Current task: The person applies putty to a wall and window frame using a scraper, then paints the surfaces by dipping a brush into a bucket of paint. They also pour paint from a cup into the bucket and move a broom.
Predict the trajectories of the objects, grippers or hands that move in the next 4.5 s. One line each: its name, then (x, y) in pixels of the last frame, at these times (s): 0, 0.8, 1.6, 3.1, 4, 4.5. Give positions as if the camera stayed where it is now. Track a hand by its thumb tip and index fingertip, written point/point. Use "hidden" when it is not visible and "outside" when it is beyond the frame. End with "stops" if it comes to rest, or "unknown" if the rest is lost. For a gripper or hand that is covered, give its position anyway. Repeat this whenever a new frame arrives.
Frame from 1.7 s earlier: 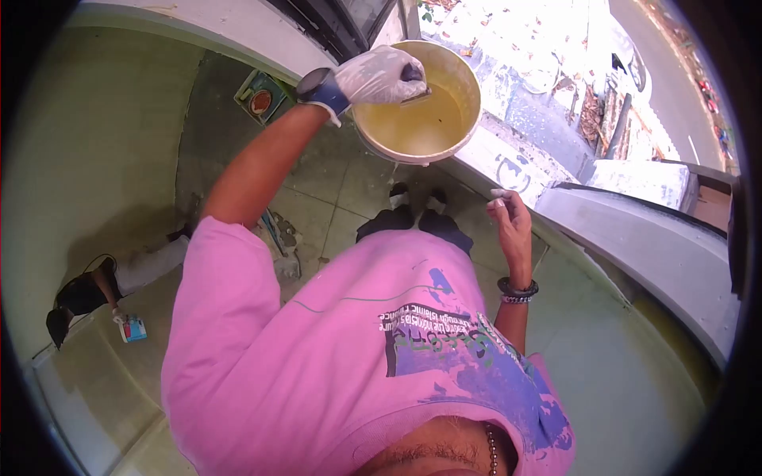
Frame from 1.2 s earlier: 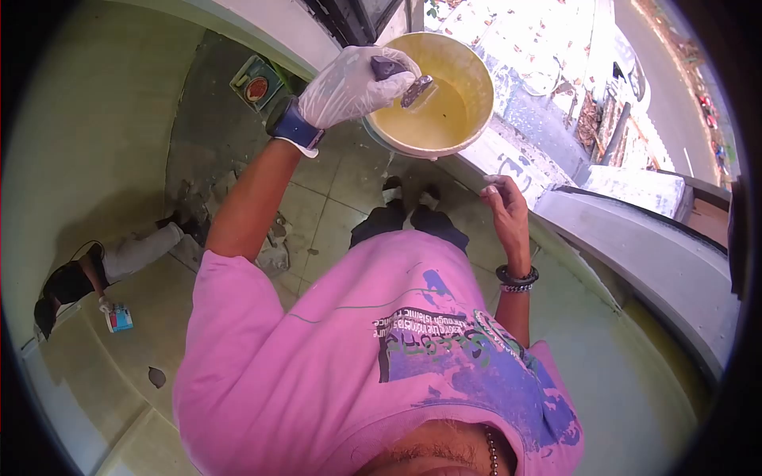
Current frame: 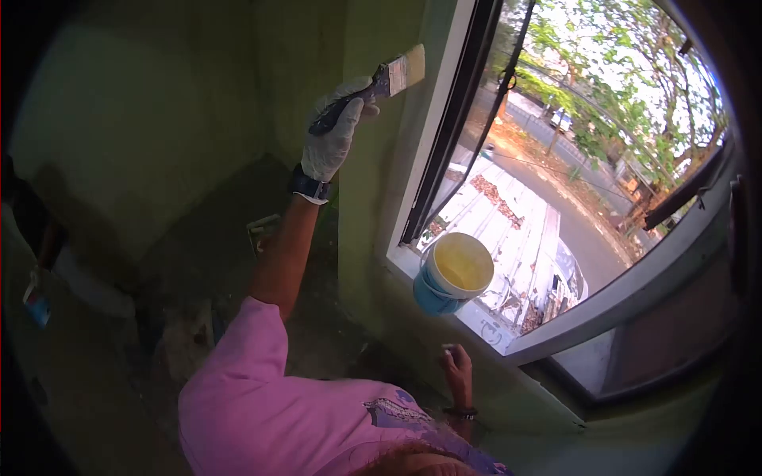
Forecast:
dark-handled paintbrush: (374, 87) outside outside outside outside outside
left hand: (359, 102)/(367, 85) outside outside outside outside outside
right hand: (446, 352)/(443, 351) (453, 363)/(451, 358) (413, 349)/(414, 347) (402, 356)/(405, 354) (407, 361)/(411, 359) (401, 359)/(401, 359)

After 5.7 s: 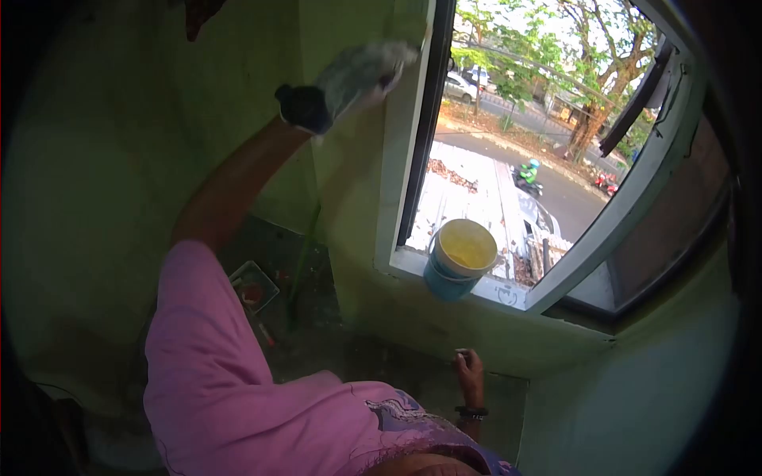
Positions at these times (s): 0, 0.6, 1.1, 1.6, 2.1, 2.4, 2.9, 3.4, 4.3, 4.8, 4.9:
blue and white paint bucket: (460, 257) (460, 257) (460, 257) (424, 271) (426, 285) (434, 286) (433, 280) (400, 283) (395, 295) stops
dark-handled paintbrush: (399, 62) (442, 257) (455, 207) (436, 233) (424, 256) (419, 263) (418, 264) (444, 240) (530, 69) (519, 111) (545, 25)
left hand: (398, 64)/(414, 56) (431, 265)/(435, 255) (386, 244)/(365, 263) (412, 271)/(415, 268) (423, 291)/(411, 284) (428, 298)/(411, 283) (421, 293)/(412, 279) (387, 309)/(390, 296) (390, 322)/(393, 308) stops
right hand: (460, 355)/(459, 353) (430, 274)/(428, 258) (448, 209)/(452, 200) (435, 239)/(436, 232) (420, 257)/(425, 250) (417, 268)/(421, 260) (420, 265)/(415, 258) (456, 242)/(448, 233) (534, 80)/(523, 60) (526, 112)/(518, 106) (548, 31)/(543, 20)

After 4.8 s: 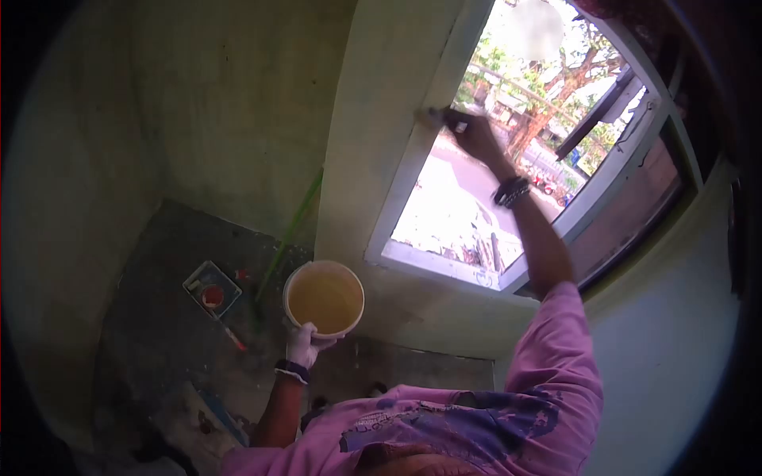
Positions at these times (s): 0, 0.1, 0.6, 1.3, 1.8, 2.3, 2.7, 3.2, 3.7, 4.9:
blue and white paint bucket: (324, 299) (322, 298) (308, 302) (292, 309) (297, 310) (261, 316) (277, 327) (272, 324) (252, 327) (231, 337)
dark-handled paintbrush: (444, 118) (481, 34) (421, 168) (409, 210) (407, 210) (283, 304) (281, 307) (318, 322) (344, 212) (241, 330)
left hand: (314, 328)/(317, 314) (314, 327)/(317, 313) (300, 331)/(304, 318) (287, 338)/(293, 329) (293, 336)/(299, 326) (266, 339)/(264, 326) (278, 351)/(267, 332) (276, 351)/(276, 333) (248, 355)/(250, 340) (230, 357)/(228, 340)
right hand: (451, 119)/(443, 113) (483, 40)/(480, 30) (428, 178)/(417, 168) (409, 214)/(410, 206) (407, 216)/(408, 210) (281, 311)/(281, 297) (276, 312)/(277, 303) (317, 330)/(318, 319) (340, 220)/(343, 210) (240, 334)/(237, 322)

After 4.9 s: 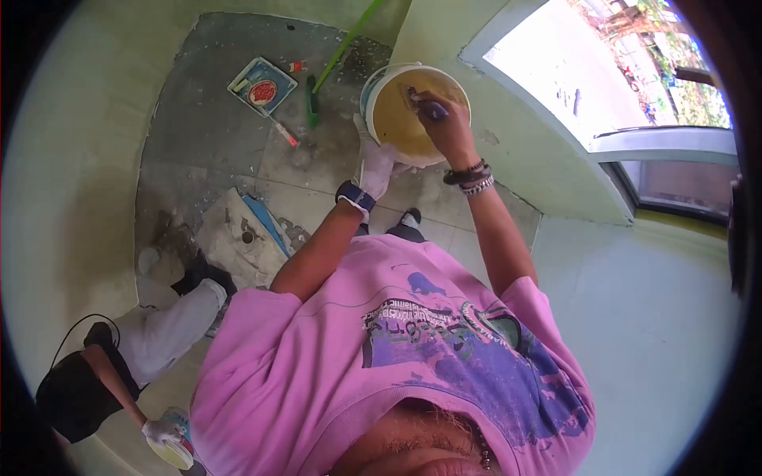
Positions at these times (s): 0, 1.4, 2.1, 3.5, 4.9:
blue and white paint bucket: (416, 113) (383, 112) (378, 112) (487, 193) (501, 188)
dark-handled paintbrush: (426, 106) (526, 24) (514, 32) (547, 145) (533, 149)
left hand: (399, 141)/(389, 118) (367, 140)/(372, 127) (360, 134)/(363, 124) (461, 166)/(492, 149) (525, 109)/(540, 126)
right hand: (423, 111)/(422, 96) (530, 43)/(520, 25) (521, 34)/(514, 24) (523, 170)/(540, 137) (524, 177)/(534, 149)

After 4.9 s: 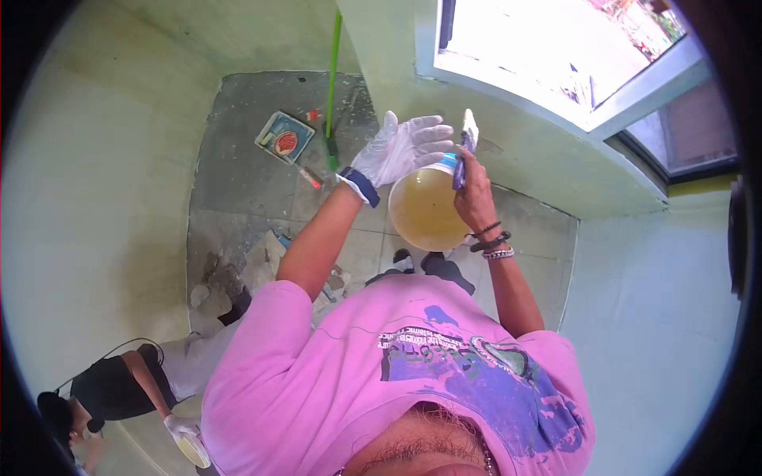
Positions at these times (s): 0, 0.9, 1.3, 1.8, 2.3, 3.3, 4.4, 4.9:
blue and white paint bucket: (431, 205) (433, 196) (439, 196) (429, 194) (430, 190) (499, 193) (510, 192) (515, 187)
dark-handled paintbrush: (464, 149) (396, 91) (416, 205) (421, 194) (426, 185) outside (394, 49) (383, 47)
left hand: (396, 110)/(437, 119) (406, 82)/(411, 96) (404, 231)/(414, 195) (424, 194)/(425, 191) (420, 194)/(427, 182) (368, 11)/(378, 2) (389, 62)/(394, 50) (380, 68)/(375, 52)
right hand: (465, 185)/(463, 148) (469, 177)/(467, 153) (471, 177)/(479, 169) (459, 177)/(469, 171) (462, 176)/(473, 172) (532, 191)/(540, 189) (540, 189)/(546, 187) (545, 186)/(551, 182)

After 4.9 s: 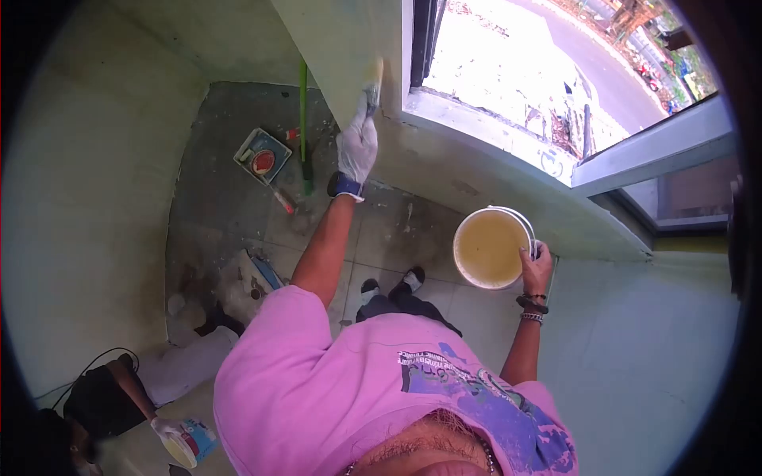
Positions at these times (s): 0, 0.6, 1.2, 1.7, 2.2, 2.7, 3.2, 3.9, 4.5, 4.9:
dark-handled paintbrush: (373, 95) (380, 78) (485, 245) (488, 244) (491, 243) (388, 159) (392, 37) (393, 57) (411, 90) hidden
left hand: (367, 120)/(363, 100) (373, 92)/(377, 77) (475, 246)/(479, 245) (479, 237)/(479, 226) (482, 248)/(489, 242) (377, 171)/(387, 160) (381, 54)/(386, 29) (388, 62)/(391, 74) (407, 92)/(406, 87) unknown

